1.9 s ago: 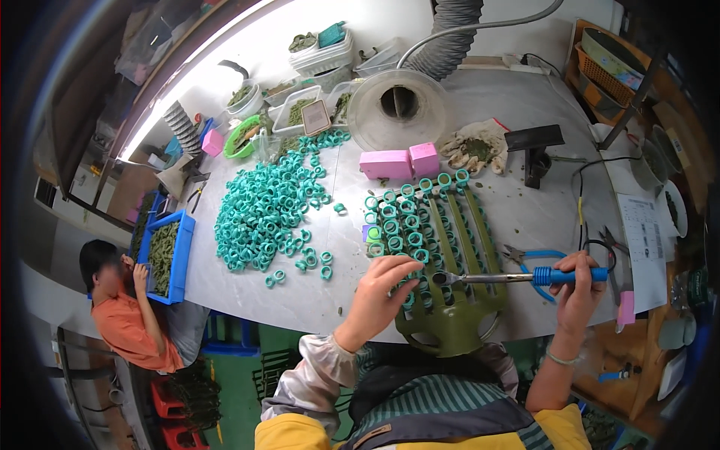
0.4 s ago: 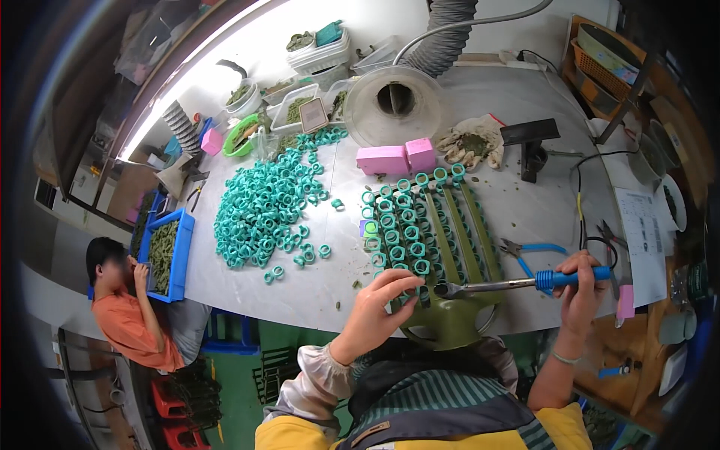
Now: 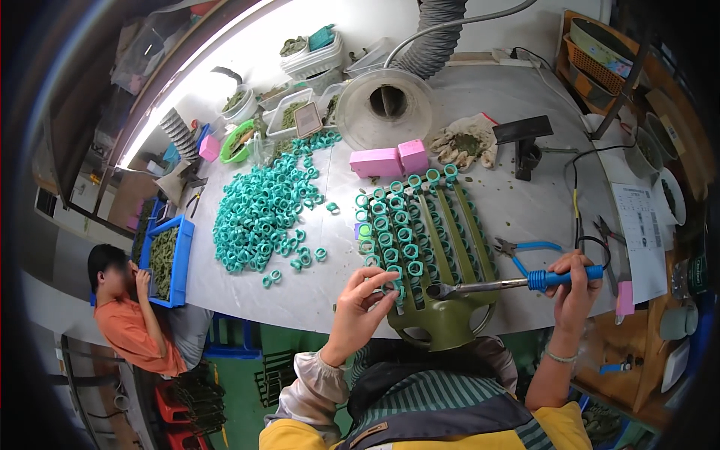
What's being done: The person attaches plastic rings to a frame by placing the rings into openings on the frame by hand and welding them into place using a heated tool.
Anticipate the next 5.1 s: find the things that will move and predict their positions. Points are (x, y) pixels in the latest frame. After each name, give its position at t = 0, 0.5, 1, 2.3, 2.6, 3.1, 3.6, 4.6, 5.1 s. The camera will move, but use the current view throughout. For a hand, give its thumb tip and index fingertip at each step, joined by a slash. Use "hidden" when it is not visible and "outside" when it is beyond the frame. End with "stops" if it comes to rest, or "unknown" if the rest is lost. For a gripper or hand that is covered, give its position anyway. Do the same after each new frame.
blue-handled soldering iron: (520, 282) (511, 281) (529, 281) (496, 212) (511, 225) (516, 229) (502, 226) (519, 240) (507, 237)
teal plastic ring: (394, 282) (406, 285) (417, 287) stops
teal plastic ring: (321, 254) (321, 254) (316, 256) (417, 196) stops
teal plastic ring: hidden hidden hidden hidden hidden (375, 203) (420, 212) stops
teal plastic ring: hidden hidden hidden hidden hidden hidden hidden (337, 225) (426, 228)
right hand: (575, 257)/(561, 270) (563, 257)/(551, 270) (585, 255)/(575, 269) (544, 206)/(530, 213) (567, 214)/(550, 221) (572, 219)/(557, 227) (551, 217)/(536, 225) (578, 227)/(564, 235) (560, 226)/(545, 234)

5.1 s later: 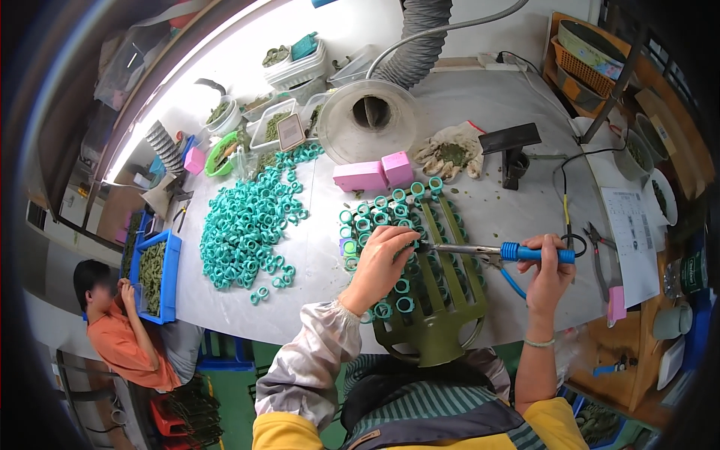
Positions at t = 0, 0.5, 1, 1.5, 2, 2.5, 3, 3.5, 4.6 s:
blue-handled soldering iron: (496, 251) (514, 262) (513, 263) (519, 265) (521, 266) (518, 269) (517, 269) (505, 266) (522, 278)
teal plastic ring: hidden hidden hidden hidden hidden (327, 248) (346, 263) (416, 261) (416, 258)
teal plastic ring: hidden hidden hidden hidden hidden hidden hidden (330, 247) (314, 263)
left hand: (410, 251)/(418, 235) (230, 258)/(210, 257) (293, 254)/(281, 245) (325, 214)/(325, 206) (336, 231)/(335, 225) (332, 259)/(325, 244) (350, 276)/(350, 254) (417, 269)/(423, 251) (321, 269)/(320, 260)
right hand: (550, 239)/(535, 247) (577, 243)/(564, 255) (578, 243)/(563, 256) (586, 245)/(569, 258) (588, 247)/(572, 261) (584, 250)/(570, 263) (579, 250)/(564, 265) (556, 250)/(541, 260) (585, 257)/(570, 272)

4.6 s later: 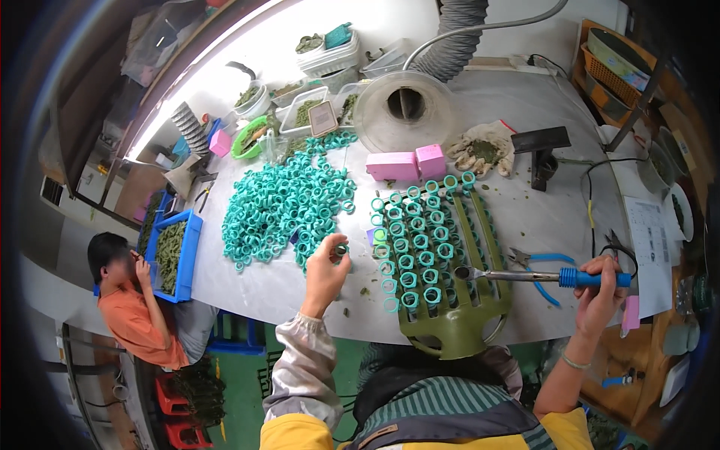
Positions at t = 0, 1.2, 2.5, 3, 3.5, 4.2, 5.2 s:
blue-handled soldering iron: (547, 277) (550, 288) (558, 293) (563, 288) (548, 231) stops
teal plastic ring: (341, 249) (451, 268) stops
teal plastic ring: hidden (347, 264) (459, 289) stops
teal plastic ring: hidden hidden hidden (335, 268) (441, 202) (452, 197) (452, 197)
left hand: (348, 255)/(347, 247) (347, 267)/(353, 254) (452, 295)/(462, 278) (338, 271)/(339, 262) (443, 214)/(450, 198) (409, 184)/(409, 174) (438, 223)/(444, 207)
right hand: (608, 261)/(593, 274) (607, 267)/(596, 280) (613, 271)/(603, 286) (623, 268)/(610, 282) (600, 226)/(586, 232) (599, 223)/(585, 228) (600, 229)/(585, 236)

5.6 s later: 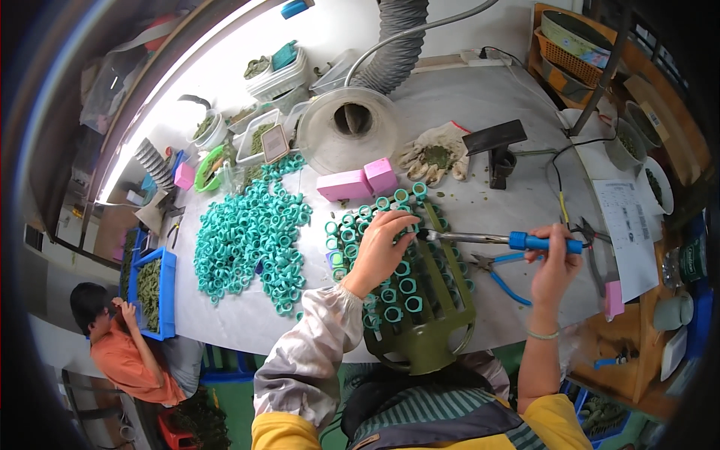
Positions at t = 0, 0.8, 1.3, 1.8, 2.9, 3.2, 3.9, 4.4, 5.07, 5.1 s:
blue-handled soldering iron: (502, 238) (516, 252) (519, 254) (510, 254) (526, 268) (528, 268) (528, 273) (527, 278) (533, 284) (533, 284)
teal plastic ring: hidden hidden (300, 216) (416, 247) stops
teal plastic ring: hidden hidden hidden hidden (314, 241) (386, 265) (429, 264) stops
teal plastic ring: hidden hidden hidden hidden hidden hidden hidden (292, 259) (424, 287) (426, 287)
left hand: (412, 237)/(416, 221) (309, 222)/(304, 224) (309, 221)/(301, 220) (416, 255)/(422, 238) (319, 250)/(314, 247) (391, 270)/(389, 260) (428, 270)/(436, 253) (295, 259)/(292, 255) (425, 295)/(429, 278) (429, 295)/(432, 278)
right hand: (557, 227)/(541, 234) (578, 235)/(564, 246) (583, 238)/(568, 249) (566, 242)/(550, 250) (587, 252)/(573, 263) (588, 254)/(573, 263) (586, 255)/(572, 266) (590, 256)/(574, 273) (592, 264)/(577, 275) (591, 263)/(575, 275)

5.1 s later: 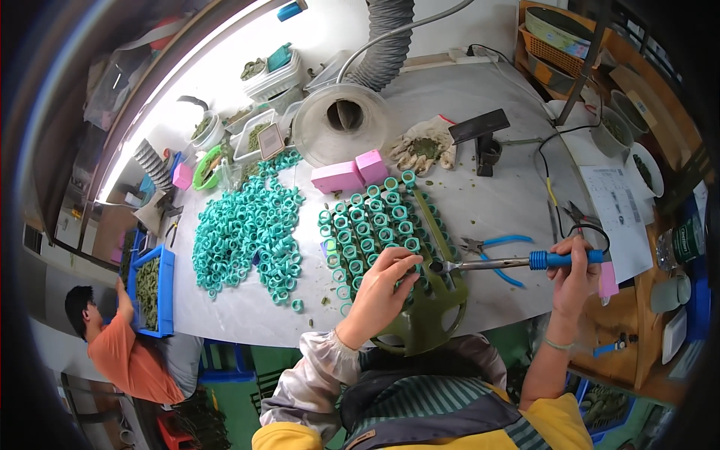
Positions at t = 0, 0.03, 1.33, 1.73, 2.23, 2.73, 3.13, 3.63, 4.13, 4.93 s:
blue-handled soldering iron: (521, 262) (521, 261) (530, 268) (527, 272) (536, 272) (543, 264) (526, 224) (492, 196) (513, 214) (520, 222)
teal plastic ring: hidden hidden (299, 250) (425, 284) (431, 279) stops
teal plastic ring: hidden hidden hidden hidden hidden (297, 291) (362, 224) (415, 192) stops
left hand: (416, 277)/(419, 259) (419, 277)/(421, 259) (305, 255)/(303, 243) (424, 293)/(431, 272) (428, 288)/(434, 270) (298, 302)/(301, 287) (367, 237)/(369, 219) (416, 200)/(421, 186) (289, 211)/(283, 210) (302, 204)/(298, 202)
right hand: (579, 239)/(564, 251) (577, 238)/(563, 251) (593, 243)/(579, 258) (584, 245)/(571, 258) (597, 245)/(586, 258) (607, 238)/(594, 254) (586, 212)/(570, 220) (540, 185)/(524, 193) (574, 199)/(558, 208) (582, 208)/(566, 216)

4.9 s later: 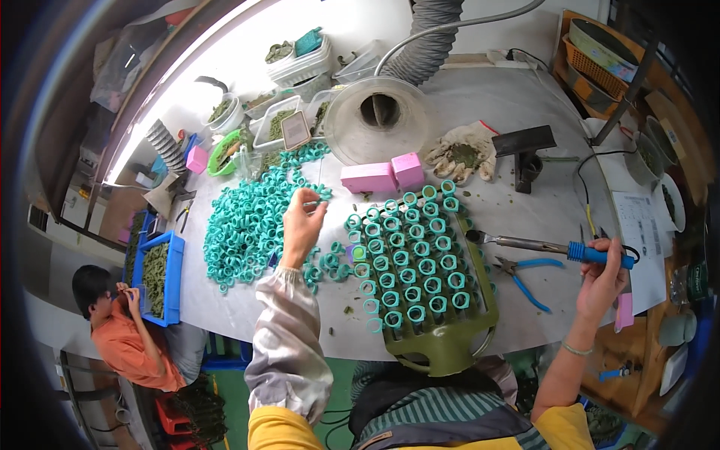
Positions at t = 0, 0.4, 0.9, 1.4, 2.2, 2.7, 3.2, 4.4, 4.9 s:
blue-handled soldering iron: (555, 247) (545, 242) (553, 247) (557, 259) (547, 256) (559, 271) (564, 274) (563, 276) (567, 284)
teal plastic ring: (318, 204) (452, 218) stops
teal plastic ring: hidden hidden hidden (325, 237) (462, 241) stops
teal plastic ring: hidden hidden hidden hidden hidden hidden (421, 254) (459, 255) (459, 252)
left hand: (325, 204)/(320, 202) (450, 228)/(454, 210) (456, 229)/(460, 211) (331, 242)/(324, 238) (458, 248)/(466, 231) (331, 247)/(314, 245) (427, 266)/(436, 251) (466, 266)/(477, 250) (341, 264)/(329, 264)
right hand: (615, 243)/(600, 248) (600, 235)/(584, 240) (609, 241)/(593, 247) (615, 252)/(599, 262) (600, 251)/(584, 256) (620, 261)/(604, 270) (620, 267)/(606, 276) (617, 268)/(601, 277) (627, 274)/(612, 284)

